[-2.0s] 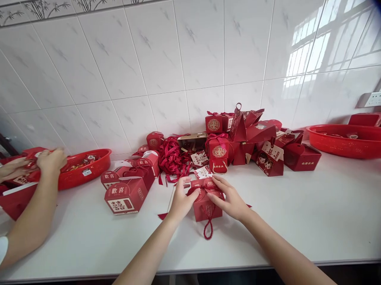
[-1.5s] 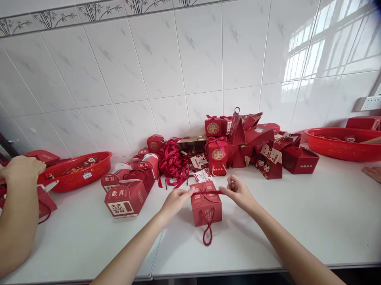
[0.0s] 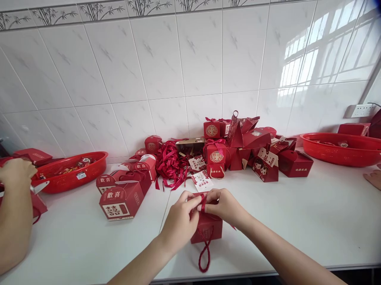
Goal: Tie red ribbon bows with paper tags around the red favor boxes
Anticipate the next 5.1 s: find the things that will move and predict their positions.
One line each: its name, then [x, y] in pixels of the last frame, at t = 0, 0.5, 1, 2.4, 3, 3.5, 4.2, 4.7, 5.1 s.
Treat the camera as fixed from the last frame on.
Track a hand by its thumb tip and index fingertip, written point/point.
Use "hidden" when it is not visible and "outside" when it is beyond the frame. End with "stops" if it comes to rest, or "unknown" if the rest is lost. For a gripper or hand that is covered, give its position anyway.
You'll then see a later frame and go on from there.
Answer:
small red favor box with cord loop: [207, 222] [210, 236] [206, 231] [203, 234] [207, 233] [236, 190] [235, 168] stops
red satin ribbon: [203, 203] [205, 208] [202, 211] [201, 215] [203, 215] [234, 181] [234, 161] stops
left hand: [196, 207]/[205, 204] [198, 211]/[203, 221] [186, 215]/[187, 216] [184, 210]/[182, 216] [186, 212]/[188, 217] [196, 208]/[195, 196] [198, 211]/[200, 199] [195, 197]/[187, 187] [175, 190]/[174, 189]
right hand: [201, 208]/[202, 211] [209, 219]/[215, 215] [221, 214]/[223, 211] [227, 217]/[230, 220] [205, 266]/[227, 208] [230, 198]/[252, 177] [228, 174]/[248, 160] [231, 177]/[241, 163] [226, 183]/[228, 168]

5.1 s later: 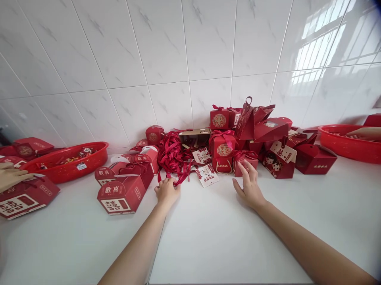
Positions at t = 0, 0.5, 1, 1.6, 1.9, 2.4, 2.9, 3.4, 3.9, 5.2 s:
red satin ribbon: [178, 180] [183, 176] [190, 178] [194, 180] [199, 178] [208, 178] [243, 185] [222, 192] [210, 198] [205, 197]
left hand: [177, 185]/[176, 184] [182, 184]/[184, 185] [197, 193]/[199, 197] [195, 187]/[197, 186] [197, 189]/[196, 185] [189, 185]/[190, 186] [185, 185]/[185, 188] [216, 199]/[218, 199] [200, 186]/[196, 180] [180, 179]/[174, 178]
right hand: [234, 180]/[237, 164] [191, 179]/[190, 190] [197, 184]/[199, 186] [199, 180]/[197, 184] [206, 174]/[208, 177] [231, 165]/[232, 167] [273, 164]/[275, 166] [210, 198]/[220, 196] [209, 202]/[219, 201] [215, 207]/[223, 213]

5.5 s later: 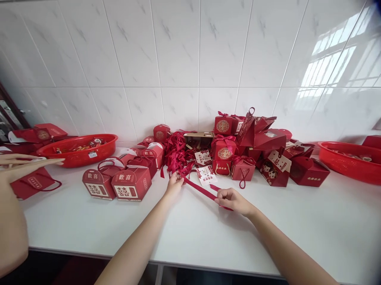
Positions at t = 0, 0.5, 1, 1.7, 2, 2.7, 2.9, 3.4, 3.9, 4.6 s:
red satin ribbon: [207, 192] [206, 191] [213, 193] [224, 182] [225, 181] [227, 176] [225, 182] [221, 190] [217, 190] [212, 206]
red favor box with rounded flaps: [131, 183] [131, 183] [131, 183] [131, 183] [131, 183] [131, 183] [131, 183] [131, 183] [134, 182] [180, 202]
right hand: [215, 199]/[225, 206] [215, 197]/[225, 205] [220, 197]/[224, 200] [253, 178]/[258, 188] [258, 180]/[259, 185] [270, 179]/[272, 175] [272, 177]/[273, 177] [268, 180]/[273, 187] [246, 169]/[248, 172] [204, 176]/[213, 180]

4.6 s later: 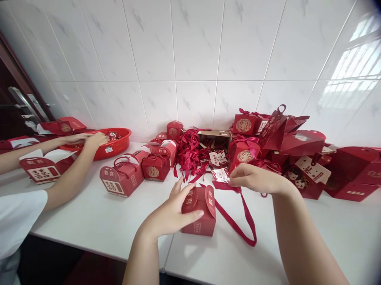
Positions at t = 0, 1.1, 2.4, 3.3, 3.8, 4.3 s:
red satin ribbon: [243, 226] [236, 222] [237, 223] [221, 179] [215, 197] [204, 204]
red favor box with rounded flaps: [199, 211] [204, 211] [209, 215] [207, 212] [204, 212] [207, 216]
left hand: [197, 213]/[198, 185] [203, 202]/[211, 193] [205, 198]/[210, 194] [200, 204]/[197, 187] [184, 191]/[186, 183] [184, 193]/[185, 183]
right hand: [230, 186]/[241, 192] [224, 185]/[228, 192] [218, 186]/[221, 192] [231, 159]/[231, 165] [223, 174]/[226, 183] [201, 189]/[207, 194]

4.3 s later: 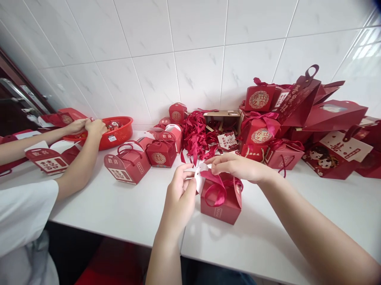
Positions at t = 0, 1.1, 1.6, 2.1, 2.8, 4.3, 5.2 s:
red satin ribbon: [217, 188] [217, 193] [216, 190] [214, 190] [215, 193] [245, 193] [242, 190]
red favor box with rounded flaps: [220, 199] [222, 201] [222, 201] [224, 203] [224, 203] [234, 209] [227, 203]
left hand: [193, 177]/[194, 167] [195, 179]/[195, 168] [198, 180]/[198, 171] [202, 182]/[202, 171] [202, 178]/[206, 166] [214, 190]/[208, 202] [205, 186]/[195, 192]
right hand: [212, 172]/[220, 178] [213, 177]/[217, 178] [211, 170]/[218, 175] [206, 171]/[216, 179] [208, 176]/[210, 182] [254, 193]/[271, 210] [258, 189]/[270, 207]

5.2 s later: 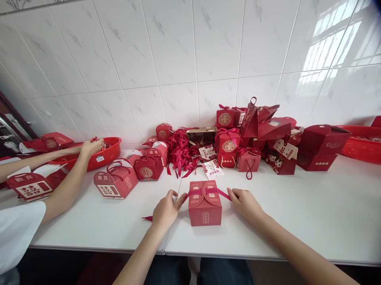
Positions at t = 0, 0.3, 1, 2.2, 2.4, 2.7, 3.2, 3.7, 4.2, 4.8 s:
red satin ribbon: [216, 192] [216, 190] [188, 188] [215, 164] [215, 156] [215, 156] [215, 156] [221, 154] [227, 158] [211, 152]
red favor box with rounded flaps: [205, 204] [206, 205] [206, 205] [202, 215] [202, 220] [205, 221] [205, 221] [211, 219] [208, 226] [211, 232]
left hand: [186, 192]/[179, 200] [173, 189]/[171, 186] [181, 197]/[179, 195] [185, 136]/[189, 135] [186, 128]/[190, 127] [186, 121]/[191, 121] [187, 127]/[193, 125] [183, 126]/[189, 124] [175, 122]/[182, 123] [209, 147]/[199, 128]
right hand: [228, 190]/[238, 203] [231, 187]/[237, 197] [227, 201]/[222, 207] [218, 137]/[217, 140] [216, 130]/[214, 140] [217, 130]/[216, 141] [215, 126]/[213, 134] [224, 125]/[222, 133] [236, 124]/[235, 135] [216, 145]/[216, 150]

